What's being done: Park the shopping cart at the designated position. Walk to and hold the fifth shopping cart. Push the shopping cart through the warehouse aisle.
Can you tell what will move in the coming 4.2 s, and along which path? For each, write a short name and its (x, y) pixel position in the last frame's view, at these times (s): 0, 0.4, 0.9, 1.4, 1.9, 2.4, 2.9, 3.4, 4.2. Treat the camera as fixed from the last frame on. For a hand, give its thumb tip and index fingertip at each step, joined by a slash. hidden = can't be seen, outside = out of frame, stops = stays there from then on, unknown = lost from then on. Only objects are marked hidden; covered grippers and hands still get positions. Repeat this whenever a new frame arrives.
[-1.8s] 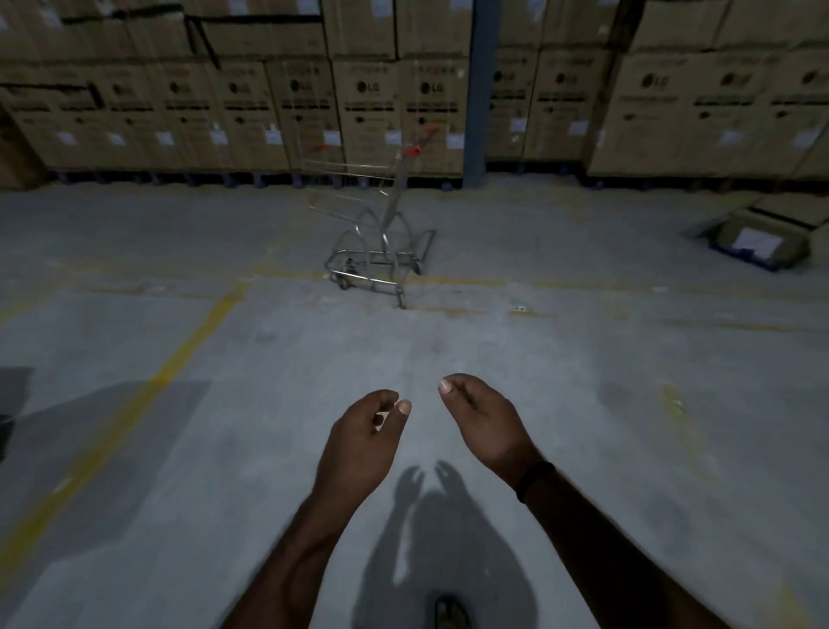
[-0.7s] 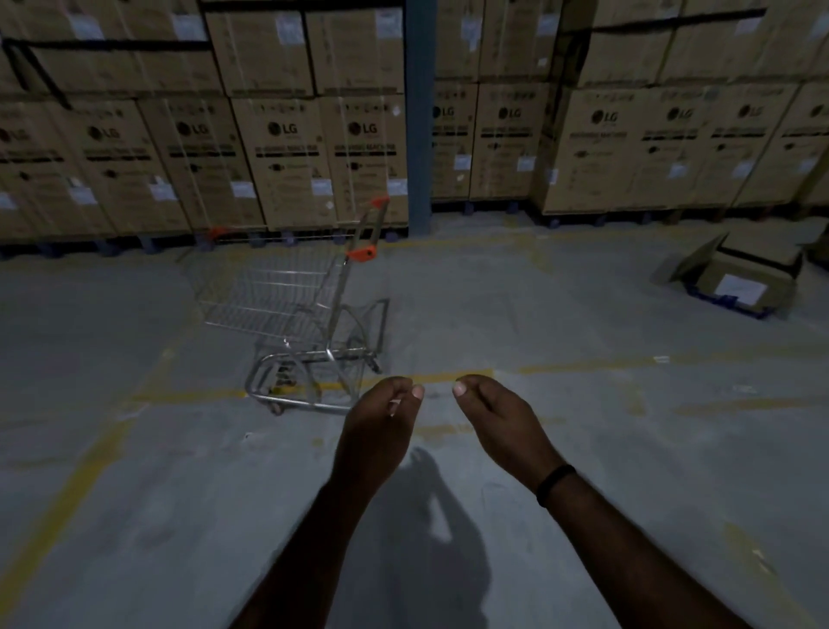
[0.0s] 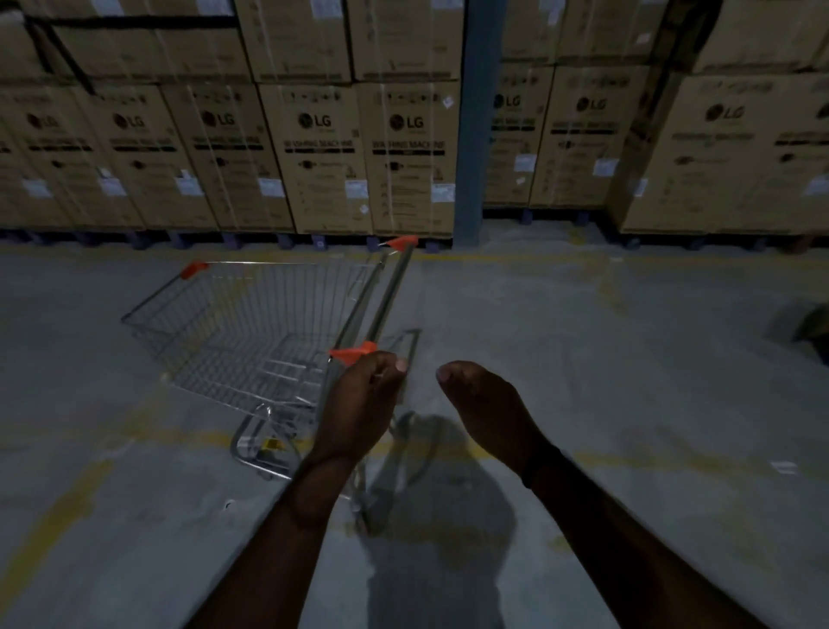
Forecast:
wire shopping cart with one orange front corner: (266, 348) (266, 348) (275, 357) (261, 369) (267, 389) (262, 445) (252, 514) outside outside
left hand: (402, 360)/(400, 379) (394, 279)/(395, 284) (380, 278)/(381, 294) (381, 318)/(384, 333) (411, 304)/(427, 338) (440, 320)/(444, 355) (431, 329)/(444, 360) (447, 355)/(448, 392) (476, 478)/(483, 531)
right hand: (439, 373)/(437, 376) (401, 275)/(400, 283) (376, 278)/(382, 286) (380, 283)/(392, 284) (408, 293)/(418, 291) (430, 312)/(431, 306) (418, 318)/(395, 322) (424, 350)/(393, 365) (443, 479)/(402, 511)

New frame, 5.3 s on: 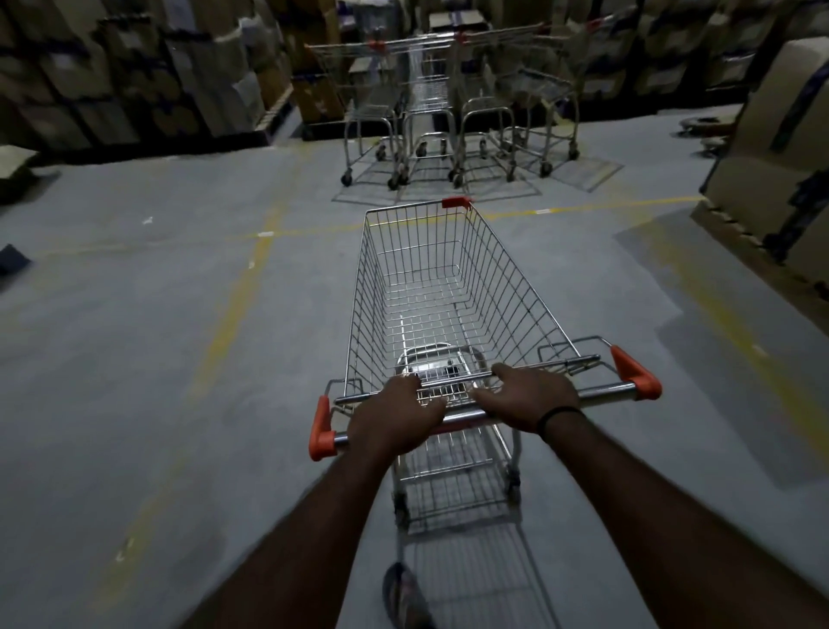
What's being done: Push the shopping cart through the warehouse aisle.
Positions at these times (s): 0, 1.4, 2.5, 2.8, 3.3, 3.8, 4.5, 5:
wire shopping cart with one orange front corner: (434, 318) (352, 140) (283, 91) (279, 83) (281, 63) (271, 52) (266, 40) (274, 36)
left hand: (450, 396)/(434, 389) (366, 181)/(356, 200) (304, 122)/(297, 141) (295, 110)/(288, 129) (285, 90)/(279, 105) (276, 77)/(271, 91) (261, 64)/(256, 74) (255, 62)/(252, 69)
right hand: (470, 387)/(490, 367) (384, 178)/(405, 193) (315, 118)/(335, 126) (307, 108)/(325, 117) (296, 89)/(312, 99) (284, 74)/(302, 84) (271, 61)/(285, 71) (268, 57)/(278, 64)

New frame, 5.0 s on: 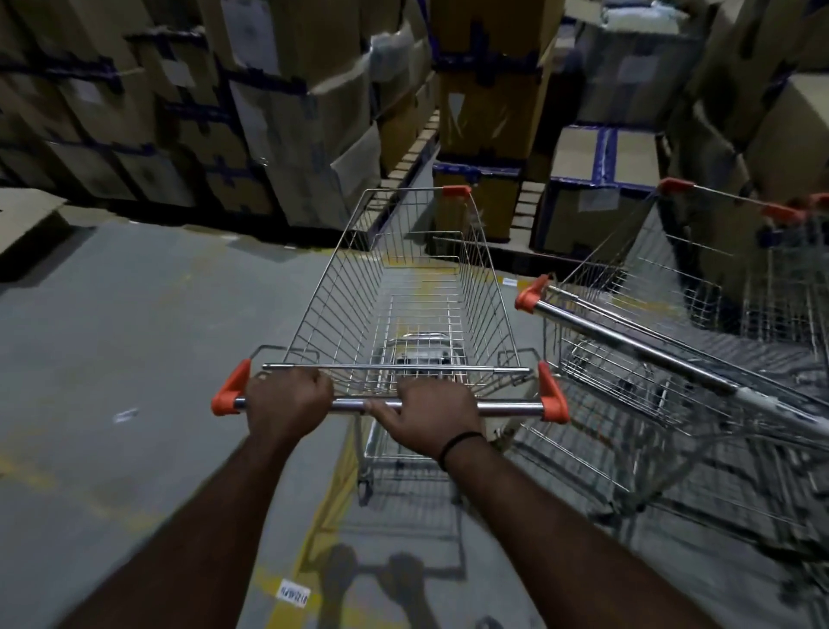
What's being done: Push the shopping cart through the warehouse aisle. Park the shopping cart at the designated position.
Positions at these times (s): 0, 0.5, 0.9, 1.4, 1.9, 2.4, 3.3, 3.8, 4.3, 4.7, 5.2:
wire shopping cart with one orange front corner: (417, 311) (413, 250) (415, 235) (402, 237) (394, 246) (393, 247) (549, 297) hidden hidden hidden hidden
left hand: (320, 378)/(306, 395) (343, 305)/(328, 319) (365, 282)/(347, 295) (363, 287)/(350, 301) (360, 297)/(349, 312) (404, 296)/(393, 308) outside outside unknown
right hand: (368, 403)/(405, 393) (373, 327)/(408, 330) (384, 306)/(422, 319) (378, 309)/(423, 329) (373, 312)/(419, 341) (407, 298)/(428, 323) outside unknown

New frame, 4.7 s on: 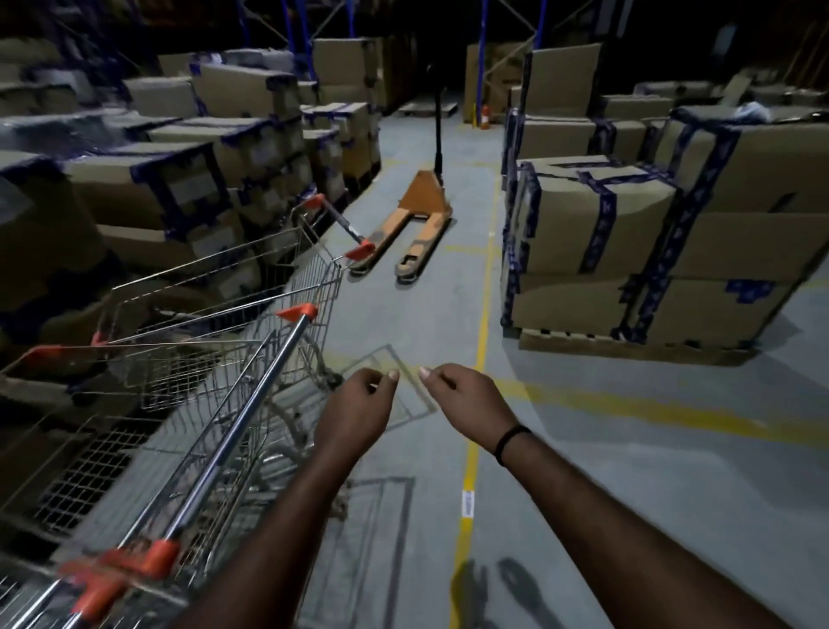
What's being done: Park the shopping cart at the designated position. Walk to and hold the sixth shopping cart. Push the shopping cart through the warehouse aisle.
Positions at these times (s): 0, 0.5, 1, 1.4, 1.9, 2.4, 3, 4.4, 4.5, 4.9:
wire shopping cart with white handle label: (227, 318) (227, 318) (227, 318) (251, 315) (253, 313) (279, 292) (309, 286) (368, 284) (373, 282) (388, 282)
left hand: (395, 367)/(386, 382) (393, 246)/(392, 270) (367, 196)/(362, 204) (353, 220)/(349, 225) (354, 224)/(351, 229) (382, 230)/(381, 245) (409, 229)/(397, 264) (475, 246)/(467, 266) (482, 247)/(472, 267) (498, 243)/(491, 264)
right hand: (421, 365)/(439, 396) (421, 231)/(431, 261) (387, 201)/(396, 211) (346, 204)/(351, 210) (334, 222)/(346, 223) (373, 225)/(382, 225) (410, 223)/(412, 228) (481, 229)/(475, 235) (489, 231)/(486, 234) (500, 229)/(499, 230)

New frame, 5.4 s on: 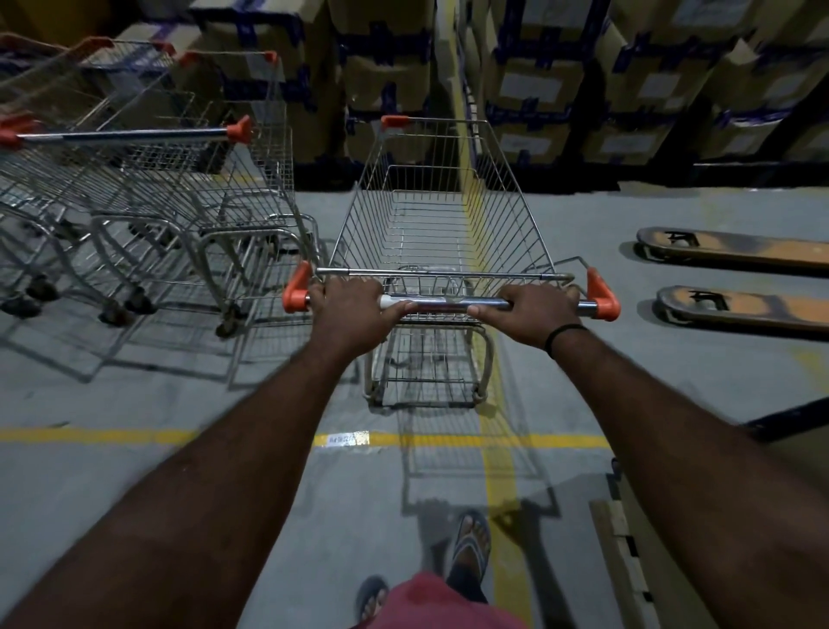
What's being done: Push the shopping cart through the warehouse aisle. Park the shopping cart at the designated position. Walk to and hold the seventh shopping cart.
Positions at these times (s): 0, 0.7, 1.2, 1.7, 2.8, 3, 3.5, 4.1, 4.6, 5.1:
wire shopping cart with white handle label: (430, 231) (431, 246) (430, 257) (429, 266) (440, 267) stops
wire shopping cart with two orange front corners: (207, 149) (207, 149) (207, 149) (207, 149) (207, 149) (207, 149) (207, 149) (207, 149) (207, 149) (198, 121)
left hand: (412, 300)/(376, 306) (404, 337)/(369, 336) (400, 366)/(367, 362) (399, 387)/(365, 382) (384, 328)/(364, 328) (334, 297)/(324, 311) (105, 325)/(122, 326) (86, 222)/(88, 228) (75, 98)/(88, 111) (112, 123)/(103, 148)
right hand: (471, 304)/(508, 316) (464, 346)/(510, 356) (465, 378)/(512, 382) (465, 398)/(515, 404) (388, 320)/(417, 337) (332, 290)/(365, 319) (87, 317)/(92, 330) (101, 194)/(102, 207) (102, 91)/(110, 104) (148, 112)/(187, 144)

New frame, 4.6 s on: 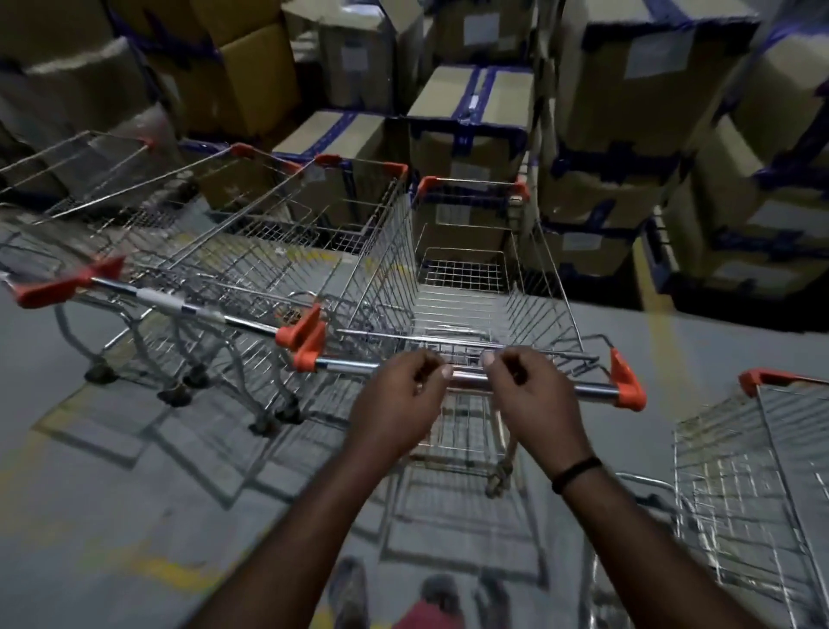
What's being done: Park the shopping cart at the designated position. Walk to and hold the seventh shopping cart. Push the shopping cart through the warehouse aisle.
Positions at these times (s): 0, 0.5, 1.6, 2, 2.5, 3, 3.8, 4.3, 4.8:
wire shopping cart with two orange front corners: (464, 305) (458, 283) (531, 355) (538, 405) (544, 464) (536, 497) (544, 545) (549, 575) (556, 597)
left hand: (449, 369)/(446, 372) (431, 350)/(404, 374) (502, 466)/(455, 469) (492, 605)/(438, 563) outside outside outside outside outside
right hand: (484, 355)/(485, 370) (491, 346)/(523, 384) (580, 485)/(635, 536) outside outside outside outside outside outside

